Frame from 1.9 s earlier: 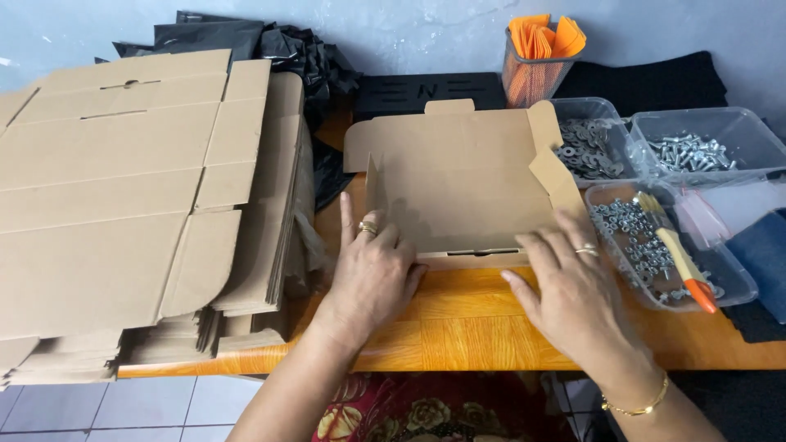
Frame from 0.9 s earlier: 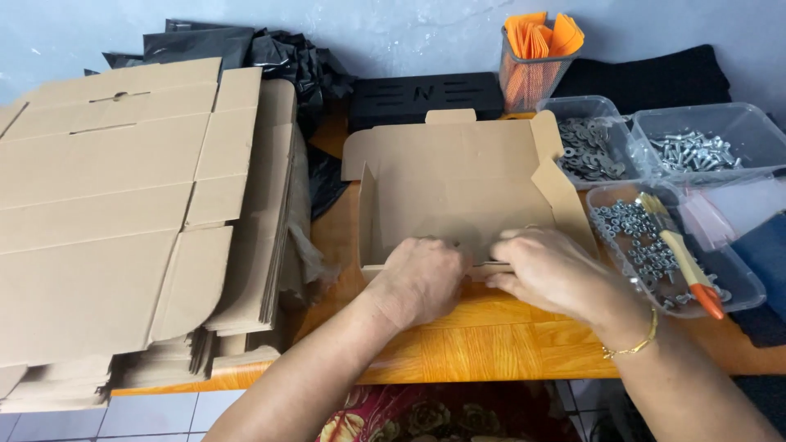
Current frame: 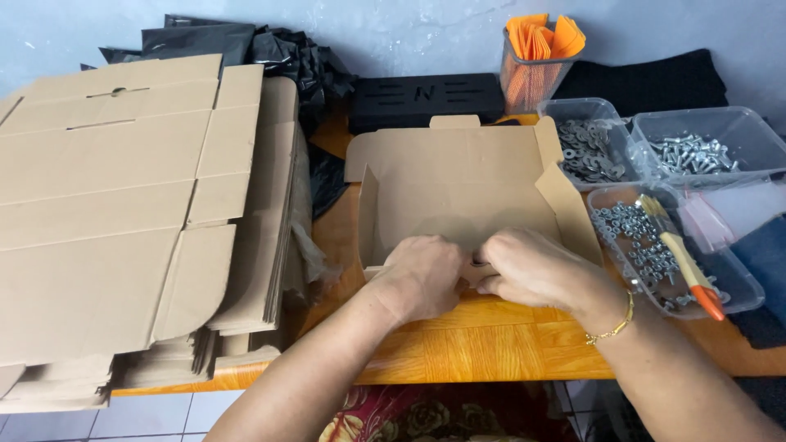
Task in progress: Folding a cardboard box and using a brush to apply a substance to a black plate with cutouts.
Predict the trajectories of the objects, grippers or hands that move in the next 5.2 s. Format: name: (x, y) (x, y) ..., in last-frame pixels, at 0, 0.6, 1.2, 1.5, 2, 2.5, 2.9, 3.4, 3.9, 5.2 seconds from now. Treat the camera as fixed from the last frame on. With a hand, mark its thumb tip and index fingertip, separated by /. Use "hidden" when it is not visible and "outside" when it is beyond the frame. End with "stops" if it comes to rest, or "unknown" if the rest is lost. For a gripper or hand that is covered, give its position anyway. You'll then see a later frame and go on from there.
brown cardboard mailer box: (467, 200) (445, 204) (442, 207) (453, 208) (452, 208) (457, 209) (452, 211) (455, 211) (454, 216) (449, 207)
left hand: (452, 288)/(450, 281) (462, 286)/(451, 285) (452, 288)/(454, 283) (404, 287)/(403, 292) (408, 293)/(398, 298) (405, 235)/(363, 210) (338, 234)/(350, 212) (343, 241)/(354, 214) (339, 242)/(353, 218) (373, 231)/(353, 196)
right hand: (482, 289)/(493, 281) (506, 288)/(506, 283) (489, 291)/(510, 288) (514, 290)/(546, 282) (515, 295)/(547, 281) (497, 293)/(536, 285) (511, 297)/(515, 279) (515, 299)/(526, 283) (563, 213)/(571, 193) (537, 227)/(555, 173)

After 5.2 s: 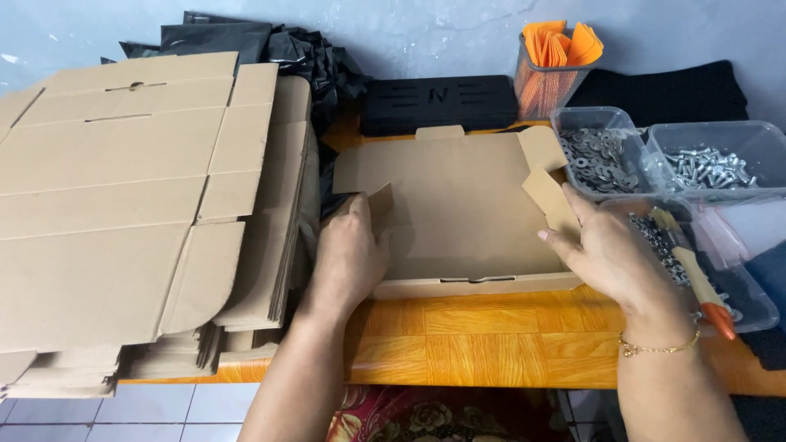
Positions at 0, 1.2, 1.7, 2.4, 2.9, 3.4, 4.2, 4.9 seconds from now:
left hand: (382, 233)/(364, 198) (450, 293)/(439, 293) (421, 282)/(419, 282) (404, 290)/(427, 287) (436, 280)/(439, 280) (458, 293)/(437, 271) (447, 285)/(435, 285) (426, 297)/(436, 293)
right hand: (547, 237)/(567, 184) (517, 293)/(523, 301) (525, 285)/(533, 292) (520, 288)/(514, 276) (499, 266)/(525, 279) (491, 146)/(483, 151) (474, 132)/(450, 136) (439, 118)/(454, 120)

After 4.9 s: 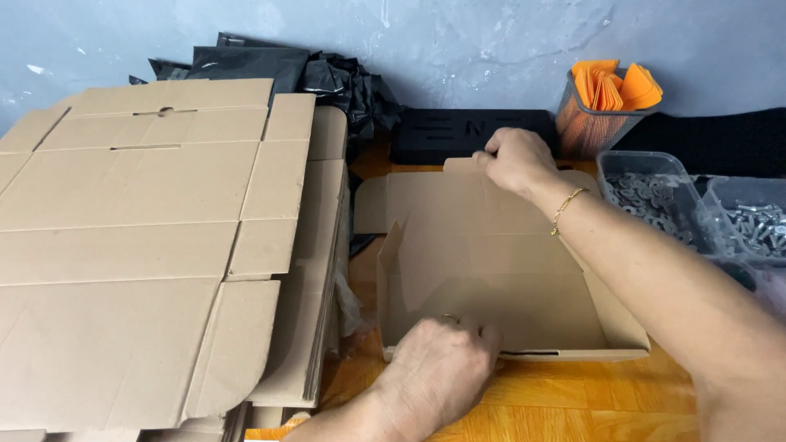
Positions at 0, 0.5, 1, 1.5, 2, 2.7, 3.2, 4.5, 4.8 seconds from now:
brown cardboard mailer box: (496, 260) (496, 260) (491, 262) (492, 263) (492, 260) (497, 261) (490, 270) (495, 241) (477, 205)
black plate with N and slot cutouts: (473, 128) (471, 127) (466, 127) (469, 130) (473, 133) (518, 109) (484, 180) (507, 136) (495, 124)
left hand: (463, 357)/(474, 353) (463, 358)/(472, 350) (462, 356)/(473, 350) (459, 358)/(470, 350) (457, 360)/(472, 350) (463, 349)/(477, 348) (463, 346)/(475, 348) (469, 322)/(481, 325) (455, 271)/(460, 274)
right hand: (477, 154)/(492, 156) (484, 160)/(485, 138) (495, 157)/(498, 149) (509, 153)/(504, 152) (512, 145)/(501, 147) (553, 107)/(562, 114) (500, 157)/(496, 167) (535, 111)/(538, 126) (520, 97)/(527, 116)

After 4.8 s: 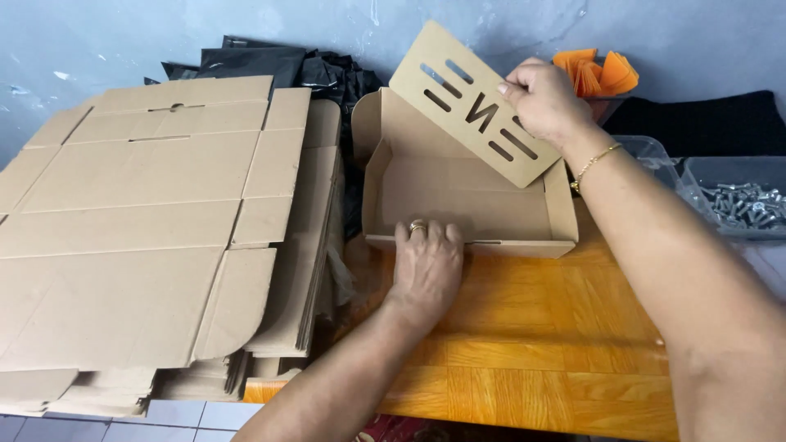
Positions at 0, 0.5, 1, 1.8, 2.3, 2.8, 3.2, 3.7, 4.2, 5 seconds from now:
brown cardboard mailer box: (462, 184) (465, 174) (469, 167) (473, 175) stops
black plate with N and slot cutouts: (480, 110) (500, 115) (561, 213) (507, 287) (490, 279) (498, 288) stops
paintbrush with orange-tipped handle: hidden hidden hidden (742, 320) (724, 299) (695, 310) (589, 294) (615, 291) (601, 275) (530, 288)
left hand: (444, 248)/(449, 250) (448, 241)/(444, 238) (431, 240)/(439, 196) (421, 266)/(405, 245) (430, 271)/(406, 256) (436, 284)/(417, 261) (416, 303)/(441, 258) (431, 304)/(448, 256) stops
right hand: (501, 84)/(508, 102) (519, 87)/(524, 94) (599, 195)/(606, 196) (537, 333)/(536, 311) (729, 343)/(738, 319) (711, 304)/(748, 311) (614, 281)/(624, 277) (623, 270)/(642, 273) (598, 255)/(614, 260) (548, 284)/(552, 277)

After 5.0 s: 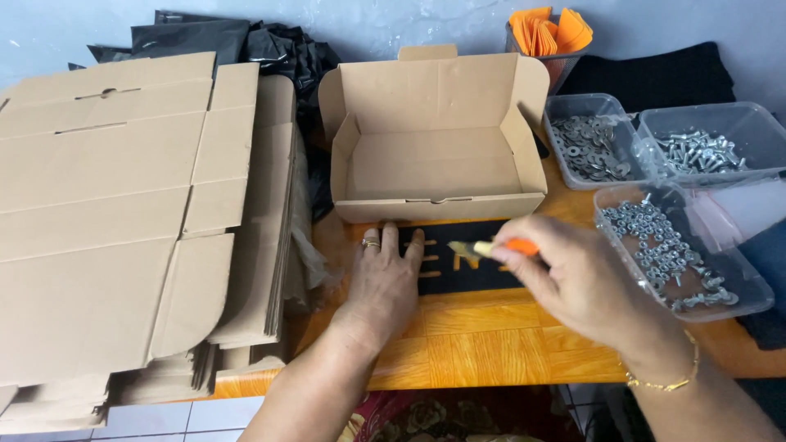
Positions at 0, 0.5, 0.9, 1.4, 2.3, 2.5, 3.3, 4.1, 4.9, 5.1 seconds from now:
paintbrush with orange-tipped handle: (491, 249) (599, 259) (574, 250) (424, 246) (434, 231) (544, 225) (475, 229) (528, 203) (479, 216) (571, 218)
left hand: (400, 283)/(417, 230) (399, 280)/(417, 231) (398, 283)/(416, 232) (365, 261)/(375, 224) (406, 278)/(393, 247) (408, 276)/(395, 246) (427, 304)/(414, 251) (375, 220)/(366, 214) (430, 240)/(418, 238) (435, 264)/(421, 247)
right hand: (511, 246)/(514, 239) (602, 241)/(610, 241) (578, 236)/(585, 228) (438, 252)/(443, 245) (457, 229)/(455, 222) (534, 205)/(543, 214) (477, 217)/(487, 218) (529, 177)/(537, 180) (483, 206)/(490, 207) (559, 182)/(574, 201)

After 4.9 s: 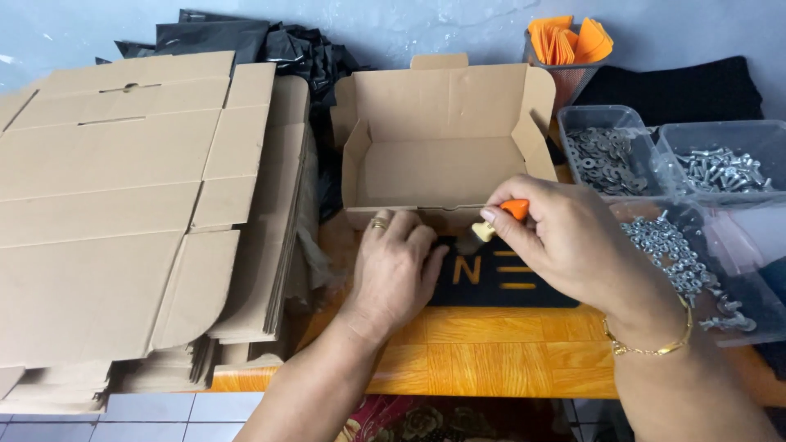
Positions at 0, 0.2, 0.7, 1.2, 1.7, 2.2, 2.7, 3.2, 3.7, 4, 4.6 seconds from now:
paintbrush with orange-tipped handle: (490, 226) (586, 232) (604, 221) (604, 225) (581, 235) (573, 224) (513, 220) (488, 274) (479, 246) (457, 248) (434, 261)
left hand: (439, 246)/(427, 243) (443, 270)/(430, 252) (438, 271)/(429, 255) (438, 272)/(431, 253) (437, 269)/(430, 250) (427, 271)/(423, 252) (433, 280)/(426, 242) (433, 284)/(426, 252) (435, 284)/(426, 255) (412, 248)/(414, 251) (405, 222)/(397, 246)
right hand: (494, 215)/(501, 216) (575, 194)/(589, 214) (584, 193)/(591, 203) (585, 199)/(591, 212) (563, 205)/(573, 218) (573, 206)/(572, 217) (506, 244)/(503, 239) (486, 252)/(476, 260) (467, 241)/(471, 252) (454, 244)/(453, 253) (431, 258)/(421, 265)

